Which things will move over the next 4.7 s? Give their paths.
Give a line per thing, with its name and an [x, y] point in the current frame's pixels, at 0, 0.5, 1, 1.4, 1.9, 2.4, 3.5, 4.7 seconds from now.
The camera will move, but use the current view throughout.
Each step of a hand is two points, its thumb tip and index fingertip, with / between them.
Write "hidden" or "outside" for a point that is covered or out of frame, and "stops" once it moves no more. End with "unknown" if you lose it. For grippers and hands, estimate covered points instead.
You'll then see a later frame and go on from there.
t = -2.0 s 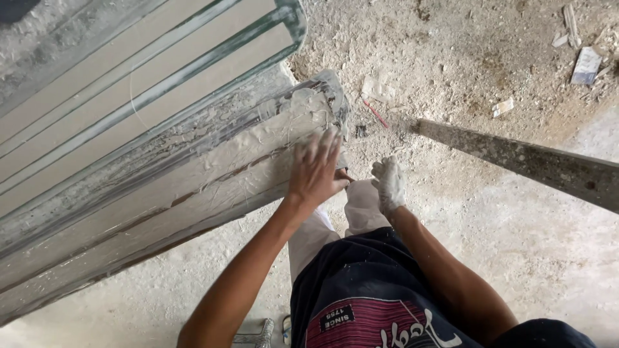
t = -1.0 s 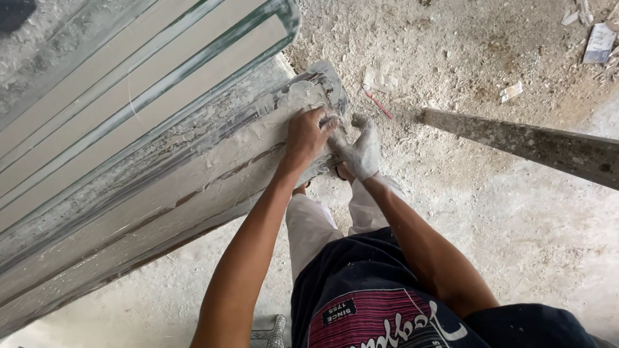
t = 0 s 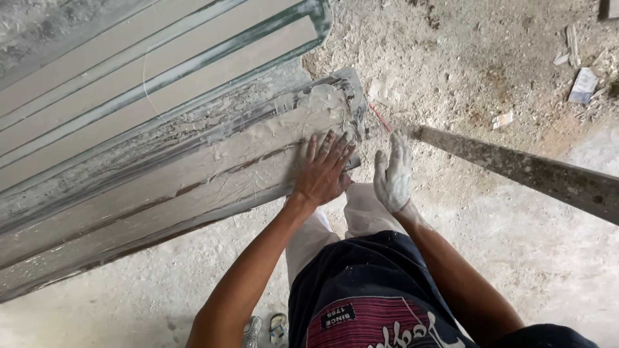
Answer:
left hand: [347, 170]/[350, 141] [325, 184]/[313, 154] [340, 171]/[336, 144] [326, 162]/[325, 148] [286, 157]/[281, 146] [272, 186]/[249, 164] [195, 198]/[169, 193] outside
right hand: [378, 151]/[394, 131] [367, 151]/[374, 137] [368, 148]/[366, 154] [339, 154]/[337, 152] [364, 112]/[370, 108] [308, 163]/[319, 127] [253, 174]/[257, 141] outside

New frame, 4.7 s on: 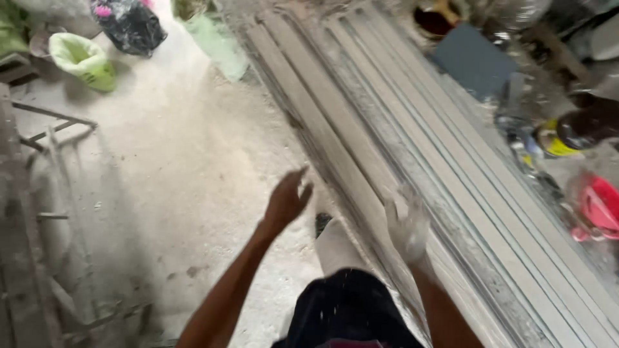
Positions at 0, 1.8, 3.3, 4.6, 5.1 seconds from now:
plaster-coated twine loop: hidden hidden outside [299, 73] [303, 62]
plaster-coated twine loop: hidden hidden outside hidden [298, 48]
left hand: [310, 184]/[305, 164] outside outside [300, 68]/[300, 69] [299, 51]/[299, 52]
right hand: [386, 198]/[399, 188] [278, 20]/[280, 31] outside [312, 61]/[319, 59] [307, 67]/[313, 69]

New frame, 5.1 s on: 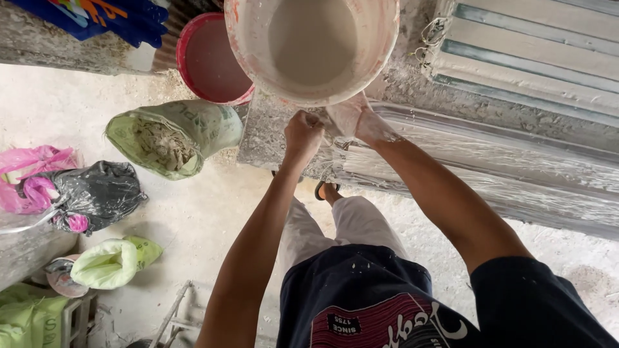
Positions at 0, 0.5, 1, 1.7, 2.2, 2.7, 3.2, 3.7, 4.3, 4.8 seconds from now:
plaster-coated twine loop: [329, 126] [355, 127] [355, 130] [354, 125] [347, 126] stops
plaster-coated twine loop: [311, 120] hidden hidden hidden hidden [334, 175] [323, 158] [319, 157] [342, 157] [337, 153]
left hand: [320, 124]/[317, 122] [345, 128]/[337, 115] [361, 131]/[330, 103] [356, 120]/[338, 100] [325, 132]/[314, 111] [331, 180]/[335, 179] [324, 162]/[321, 156] [310, 160]/[310, 151] [350, 166]/[323, 147] [346, 158]/[322, 143]
right hand: [334, 123]/[339, 116] [374, 137]/[379, 146] [380, 141]/[390, 143] [371, 165]/[389, 137] [377, 163]/[375, 160] [348, 174]/[339, 170] [335, 153]/[335, 143] [321, 162]/[332, 160] [368, 165]/[375, 166] [339, 190]/[352, 166]

